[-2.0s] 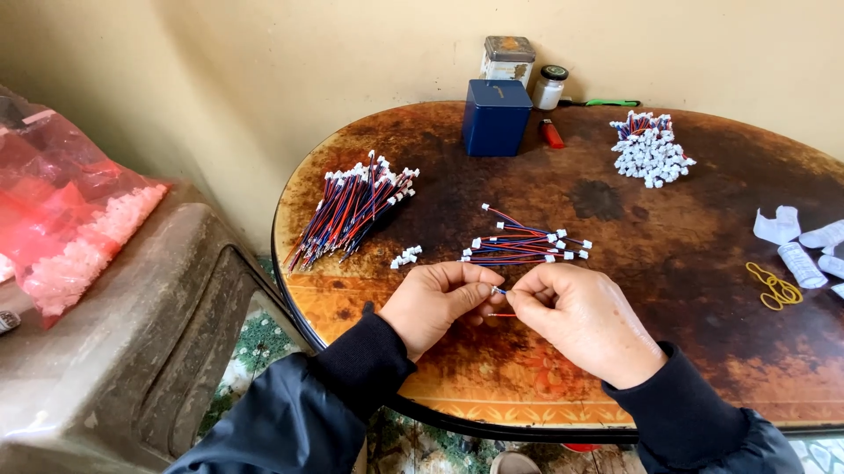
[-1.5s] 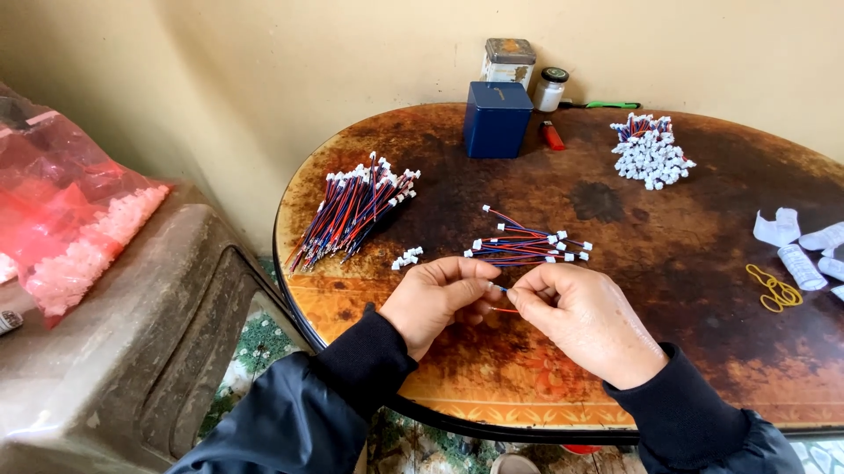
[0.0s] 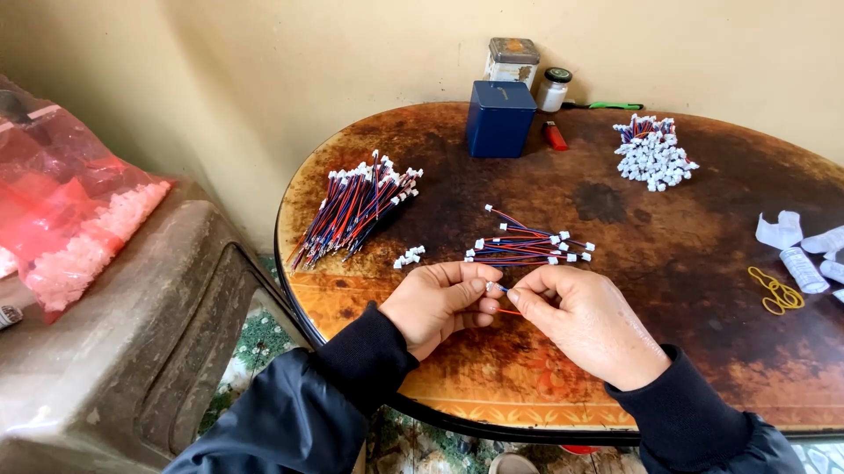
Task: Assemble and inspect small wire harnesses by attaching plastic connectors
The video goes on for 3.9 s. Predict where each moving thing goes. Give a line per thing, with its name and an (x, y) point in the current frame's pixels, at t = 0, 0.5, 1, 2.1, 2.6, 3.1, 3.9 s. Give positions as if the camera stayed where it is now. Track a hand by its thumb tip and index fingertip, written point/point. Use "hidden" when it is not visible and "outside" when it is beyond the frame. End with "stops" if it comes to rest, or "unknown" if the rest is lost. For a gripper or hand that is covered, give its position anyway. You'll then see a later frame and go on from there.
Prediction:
red and blue wire pair: (509, 298) (510, 299) (509, 302) (512, 286) (510, 285) (512, 284) (537, 250)
small white plastic connector: (491, 286) (494, 288) (499, 295) (491, 281) (492, 283) (492, 282) (504, 244)
left hand: (487, 281)/(499, 278) (490, 285)/(500, 280) (494, 289)/(503, 288) (485, 278)/(493, 276) (486, 279)/(494, 278) (488, 278)/(495, 277) (446, 246)/(452, 228)
right hand: (515, 295)/(516, 302) (515, 298)/(516, 304) (517, 303)/(516, 309) (504, 292)/(512, 297) (512, 287)/(519, 295) (510, 287)/(518, 295) (519, 253)/(517, 250)

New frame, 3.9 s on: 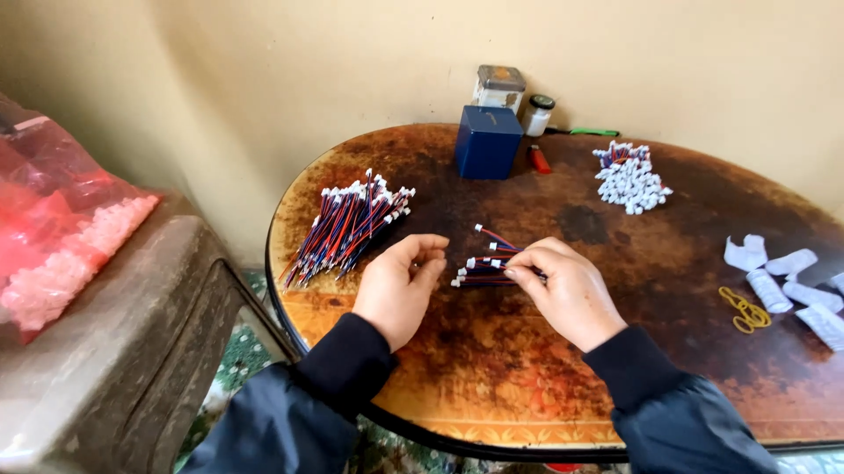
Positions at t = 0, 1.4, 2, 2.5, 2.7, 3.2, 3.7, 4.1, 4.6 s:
bunch of wires with connectors on one end: hidden hidden hidden (383, 220) (386, 226) (419, 225) (407, 213) (413, 205) (426, 199)
bunch of wires with connectors on both ends: (508, 265) (525, 223) stops
left hand: (440, 265)/(446, 248) (363, 253)/(346, 225) (347, 216)/(337, 207) (353, 234)/(350, 213) (353, 233)/(344, 210) (374, 235)/(373, 225) (379, 232)/(380, 216) (375, 234)/(376, 227) (362, 244)/(383, 216)
right hand: (510, 272)/(509, 270) (431, 210)/(416, 197) (403, 205)/(366, 198) (359, 205)/(399, 203) (378, 214)/(397, 211) (406, 211)/(420, 214) (368, 196)/(393, 204) (390, 189)/(408, 196) (413, 178)/(419, 183)

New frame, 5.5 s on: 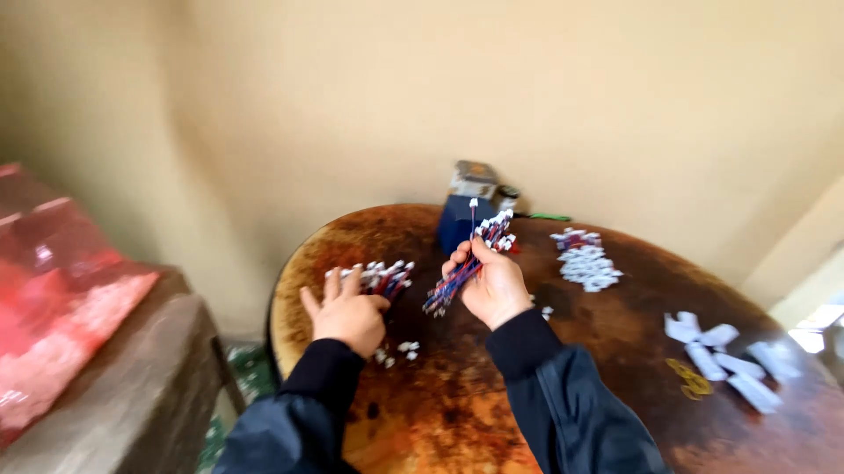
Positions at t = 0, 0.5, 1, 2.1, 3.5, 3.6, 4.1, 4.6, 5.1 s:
bunch of wires with connectors on one end: (471, 261) (579, 324) (568, 360) (543, 386) (579, 396) stops
red and blue wire pair: hidden hidden hidden (579, 348) (530, 320) (546, 344) (545, 368) (537, 357) (516, 374)
left hand: (374, 314)/(390, 307) (547, 357)/(518, 314) (497, 370)/(507, 341) (480, 387)/(494, 357) (519, 337)/(505, 297) (533, 349)/(515, 323) (538, 374)/(538, 390) (496, 361)/(495, 376) (510, 373)/(507, 385)
right hand: (472, 238)/(467, 245) (530, 329)/(526, 326) (531, 397)/(516, 358) (618, 346)/(609, 333) (554, 321)/(541, 318) (565, 345)/(549, 340) (566, 367)/(553, 367) (578, 350)/(575, 355) (523, 378)/(520, 380)

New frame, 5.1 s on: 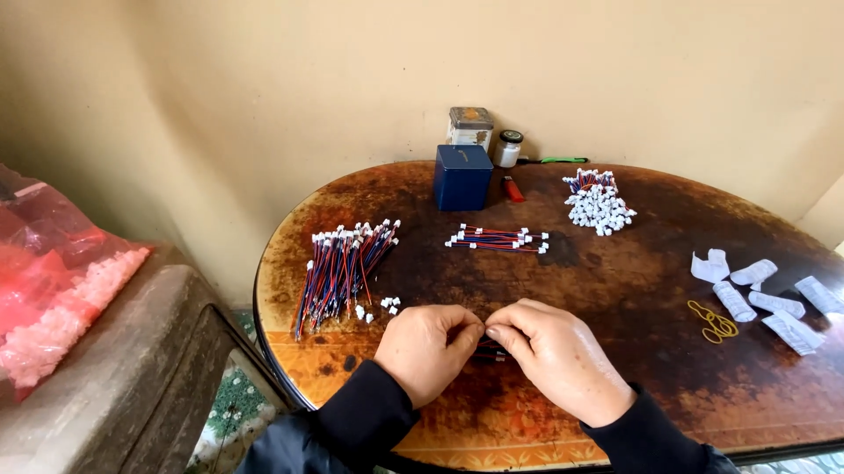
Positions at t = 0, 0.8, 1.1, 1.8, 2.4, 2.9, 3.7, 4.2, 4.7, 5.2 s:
red and blue wire pair: (484, 327) (485, 312) (487, 311) (482, 311) (484, 312) (504, 314) (490, 318) (503, 334) (513, 336) (493, 346)
small white plastic connector: hidden hidden hidden hidden hidden hidden hidden (460, 329) (468, 334) (478, 341)
left hand: (478, 326)/(476, 338) (474, 312)/(471, 323) (472, 313)/(470, 323) (466, 308)/(472, 314) (469, 308)/(473, 307) (408, 274)/(413, 275) (375, 291)/(375, 282) (446, 322)/(452, 310) unknown
right hand: (490, 331)/(489, 333) (498, 321)/(495, 331) (499, 321)/(493, 316) (493, 315)/(490, 323) (493, 319)/(494, 335) (501, 320)/(500, 332) (499, 319)/(494, 322) (510, 337)/(508, 341) (523, 341)/(516, 343) (496, 345)/(500, 367)

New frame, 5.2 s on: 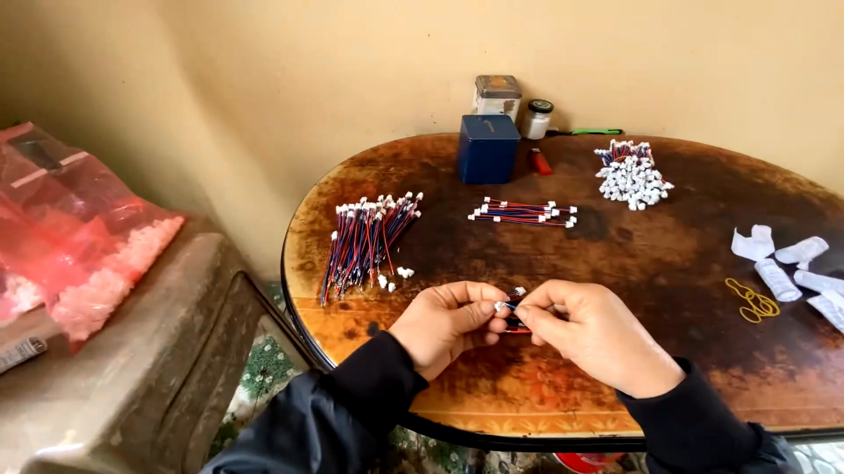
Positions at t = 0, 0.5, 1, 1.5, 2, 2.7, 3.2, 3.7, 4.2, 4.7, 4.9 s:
red and blue wire pair: (516, 313) (511, 316) (511, 318) (514, 317) (515, 319) (512, 318) (512, 303) (513, 300) (515, 301) (513, 298) (511, 293)
right hand: (519, 313)/(523, 333) (515, 316)/(518, 331) (518, 320)/(522, 336) (518, 317)/(526, 335) (521, 321)/(522, 330) (517, 318)/(523, 334) (511, 309)/(503, 305) (521, 309)/(526, 317) (518, 306)/(528, 316) (514, 297)/(518, 309) (513, 297)/(514, 301)

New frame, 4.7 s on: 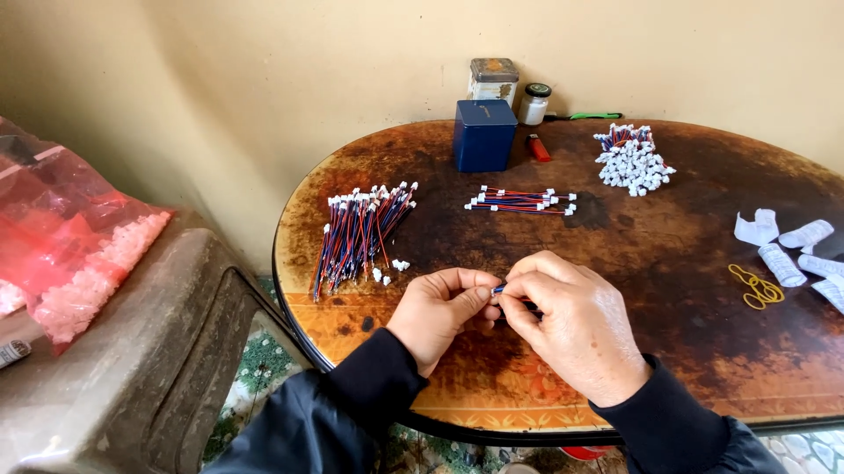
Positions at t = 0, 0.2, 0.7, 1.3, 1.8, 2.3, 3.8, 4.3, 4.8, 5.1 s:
red and blue wire pair: (508, 291) (506, 286) (521, 230) (524, 238) stops
small white plastic connector: (494, 291) (494, 286) (491, 224) (485, 230) stops
red and blue wire pair: hidden hidden hidden hidden (531, 281) (543, 299) (501, 280) (497, 280) (505, 292) (495, 292)
left hand: (488, 290)/(496, 285) (489, 286)/(497, 279) (500, 312)/(494, 286) (487, 312)/(493, 297) (491, 310)/(474, 249) (525, 305)/(526, 311) (487, 280)/(492, 289) (483, 285)/(482, 286) (490, 293)/(491, 293) (483, 284)/(482, 293)
right hand: (509, 291)/(513, 303) (508, 290)/(509, 294) (504, 234)/(511, 227) (538, 290)/(536, 289) (583, 278)/(572, 265) (568, 296)/(558, 272) (518, 282)/(512, 289) (511, 291)/(507, 289) (515, 300)/(508, 303) (507, 296)/(510, 305)

